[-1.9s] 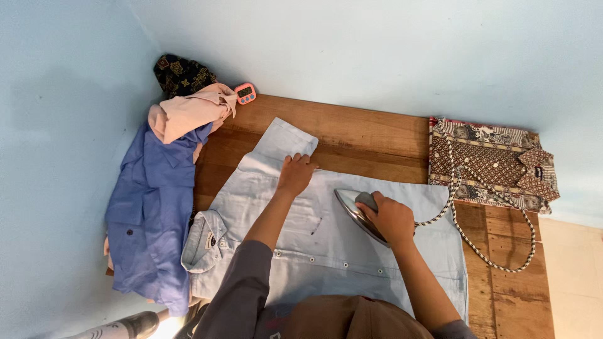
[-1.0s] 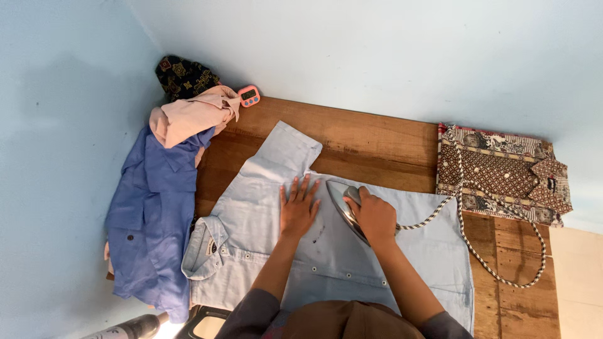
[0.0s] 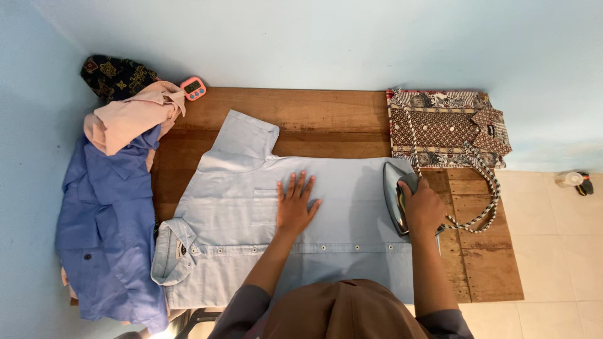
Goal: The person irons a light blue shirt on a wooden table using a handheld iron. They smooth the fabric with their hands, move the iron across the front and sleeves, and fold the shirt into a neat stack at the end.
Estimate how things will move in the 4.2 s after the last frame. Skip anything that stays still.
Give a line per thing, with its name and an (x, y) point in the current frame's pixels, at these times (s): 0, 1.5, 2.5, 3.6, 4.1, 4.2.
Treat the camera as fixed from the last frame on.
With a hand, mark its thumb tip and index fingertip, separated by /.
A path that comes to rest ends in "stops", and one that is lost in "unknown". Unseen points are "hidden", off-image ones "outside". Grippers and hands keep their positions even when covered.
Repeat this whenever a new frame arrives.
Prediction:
dark teal corded iron: (400, 198) (392, 225) (394, 203) (270, 197) (249, 193) (231, 205)
left hand: (319, 201)/(311, 177) (236, 212)/(221, 193) (236, 213)/(222, 194) (195, 219)/(184, 204) (179, 228)/(171, 212) (180, 228)/(172, 213)
right hand: (399, 182)/(420, 192) (384, 224)/(405, 220) (385, 189)/(409, 195) (257, 195)/(280, 187) (239, 196)/(256, 180) (222, 210)/(236, 190)

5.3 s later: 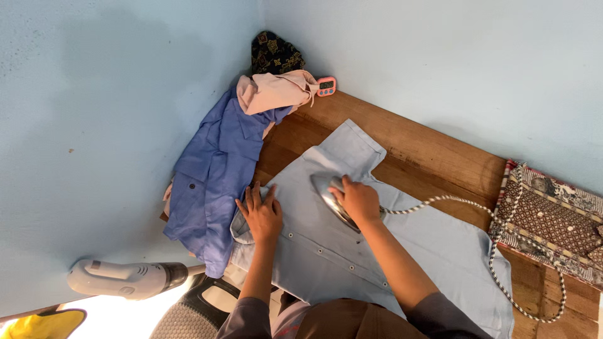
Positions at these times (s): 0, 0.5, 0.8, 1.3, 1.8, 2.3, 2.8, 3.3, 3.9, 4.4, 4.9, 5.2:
dark teal corded iron: (337, 198) (399, 217) (421, 233) (404, 266) (442, 290) (460, 304) (420, 289) (499, 308) (539, 322) (585, 322) (578, 326) (578, 329)
light blue short-sleeved shirt: (363, 241) (363, 241) (363, 241) (363, 241) (363, 241) (363, 241) (363, 241) (363, 241) (363, 241) (363, 241) (363, 241) (370, 263)
left hand: (273, 201)/(274, 187) (304, 202)/(305, 187) (348, 217)/(348, 195) (347, 218)/(347, 197) (346, 217)/(346, 198) (312, 218)/(307, 197) (350, 234)/(350, 211) (362, 234)/(362, 210) (361, 233)/(360, 209) (362, 234)/(362, 210) (352, 225)/(353, 207) (314, 198)/(310, 180)
right hand: (327, 191)/(343, 183) (396, 206)/(416, 204) (421, 218)/(440, 223) (395, 270)/(412, 260) (434, 291)/(453, 285) (453, 301)/(473, 301) (411, 285)/(430, 286) (501, 289)/(521, 314) (548, 302)/(571, 322) outside outside (470, 286)/(487, 277)

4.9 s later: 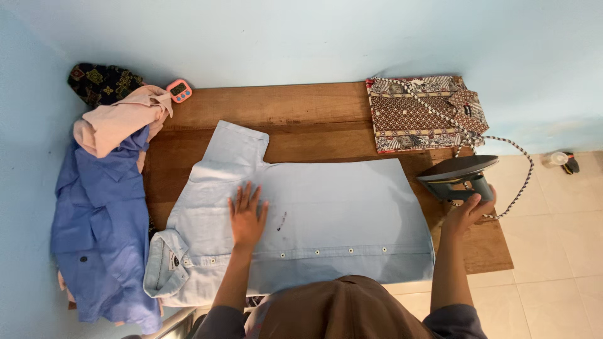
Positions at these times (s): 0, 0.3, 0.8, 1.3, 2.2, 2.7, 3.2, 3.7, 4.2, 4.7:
dark teal corded iron: (458, 180) (454, 183) (454, 183) (454, 183) (454, 183) (454, 183) (454, 183) (410, 165) (334, 170) (312, 180)
light blue short-sleeved shirt: (297, 224) (298, 226) (300, 249) (298, 250) (302, 246) (302, 240) stops
left hand: (266, 203)/(259, 186) (222, 198)/(209, 184) (241, 230)/(227, 211) (243, 231)/(227, 213) (282, 209)/(278, 186) (286, 199)/(281, 182) (378, 204)/(383, 183) (301, 190)/(296, 171) (281, 193)/(267, 172) (275, 187)/(262, 168)
right hand: (482, 195)/(483, 187) (378, 196)/(387, 181) (381, 235)/(393, 218) (261, 183)/(258, 160) (305, 188)/(310, 165) (315, 193)/(322, 167) (451, 205)/(484, 212) (418, 163)/(433, 163) (328, 158)/(346, 150) (307, 181)/(324, 167)

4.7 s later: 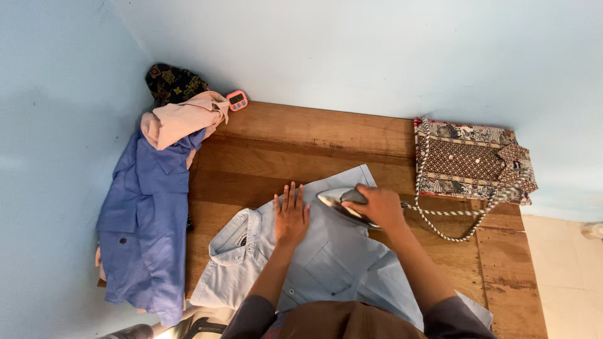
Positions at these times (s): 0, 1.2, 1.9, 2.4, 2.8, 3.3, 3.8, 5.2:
dark teal corded iron: (351, 204) (345, 204) (349, 198) (351, 197) (444, 211) (442, 211) (452, 222) (491, 210)
left hand: (309, 204)/(300, 184) (304, 203)/(298, 184) (305, 206)/(300, 186) (307, 205)/(301, 186) (306, 206)/(301, 186) (308, 204)/(300, 186) (307, 205)/(300, 186) (295, 198)/(291, 192)
right hand: (344, 205)/(362, 194) (332, 199)/(354, 193) (337, 194)/(359, 190) (345, 190)/(367, 189) (480, 217)/(464, 217) (480, 221)/(468, 210) (461, 227)/(477, 228) (464, 249)/(479, 248)

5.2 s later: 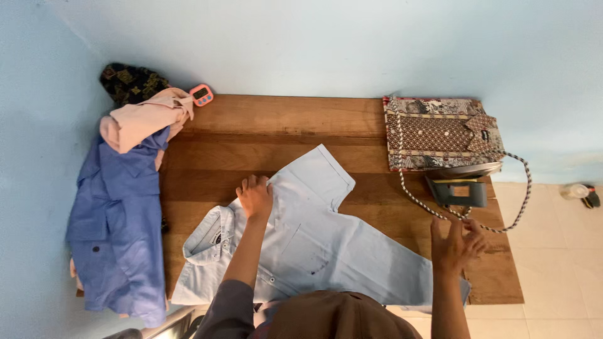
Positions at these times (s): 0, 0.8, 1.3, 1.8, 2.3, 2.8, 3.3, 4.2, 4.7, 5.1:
light blue short-sleeved shirt: (313, 245) (295, 215) (280, 105) (291, 144) (285, 196) (284, 188) (292, 178) (296, 149) (300, 165) (300, 164)
left hand: (270, 186)/(265, 181) (195, 130)/(188, 126) (173, 152)/(168, 149) (226, 188)/(213, 174) (222, 240)/(218, 235) (210, 111)/(205, 117) (213, 113)/(202, 105) (235, 145)/(225, 125) (230, 193)/(224, 183) (238, 243)/(237, 238)
right hand: (434, 217)/(448, 214) (350, 135)/(359, 128) (389, 116)/(394, 114) (352, 174)/(360, 158) (370, 184)/(370, 186) (323, 142)/(331, 140) (361, 124)/(377, 115) (380, 129)/(387, 119) (386, 191)/(398, 178) (347, 200)/(354, 183)

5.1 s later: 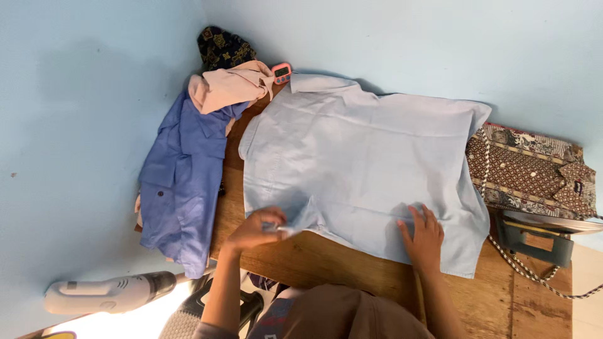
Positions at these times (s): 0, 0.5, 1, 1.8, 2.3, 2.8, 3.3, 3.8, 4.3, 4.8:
dark teal corded iron: (540, 238) (540, 238) (540, 238) (540, 238) (541, 232) (361, 208) (331, 211) (327, 214) (321, 215) (319, 222)
light blue short-sleeved shirt: (363, 174) (359, 168) (347, 140) stops
left hand: (283, 234)/(282, 228) (297, 210)/(290, 181) (320, 186)/(312, 168) (405, 230)/(411, 203) (414, 241)/(422, 219) (281, 195)/(278, 183) (285, 193)/(276, 175) (282, 191)/(274, 179) (280, 189)/(269, 175) (275, 190)/(272, 187)
right hand: (400, 223)/(412, 208) (377, 209)/(397, 188) (390, 150)/(398, 133) (506, 266)/(515, 266) (551, 243)/(556, 244) (361, 208)/(385, 200) (318, 207)/(338, 202) (316, 211)/(333, 201) (311, 213)/(329, 203) (310, 218)/(327, 208)

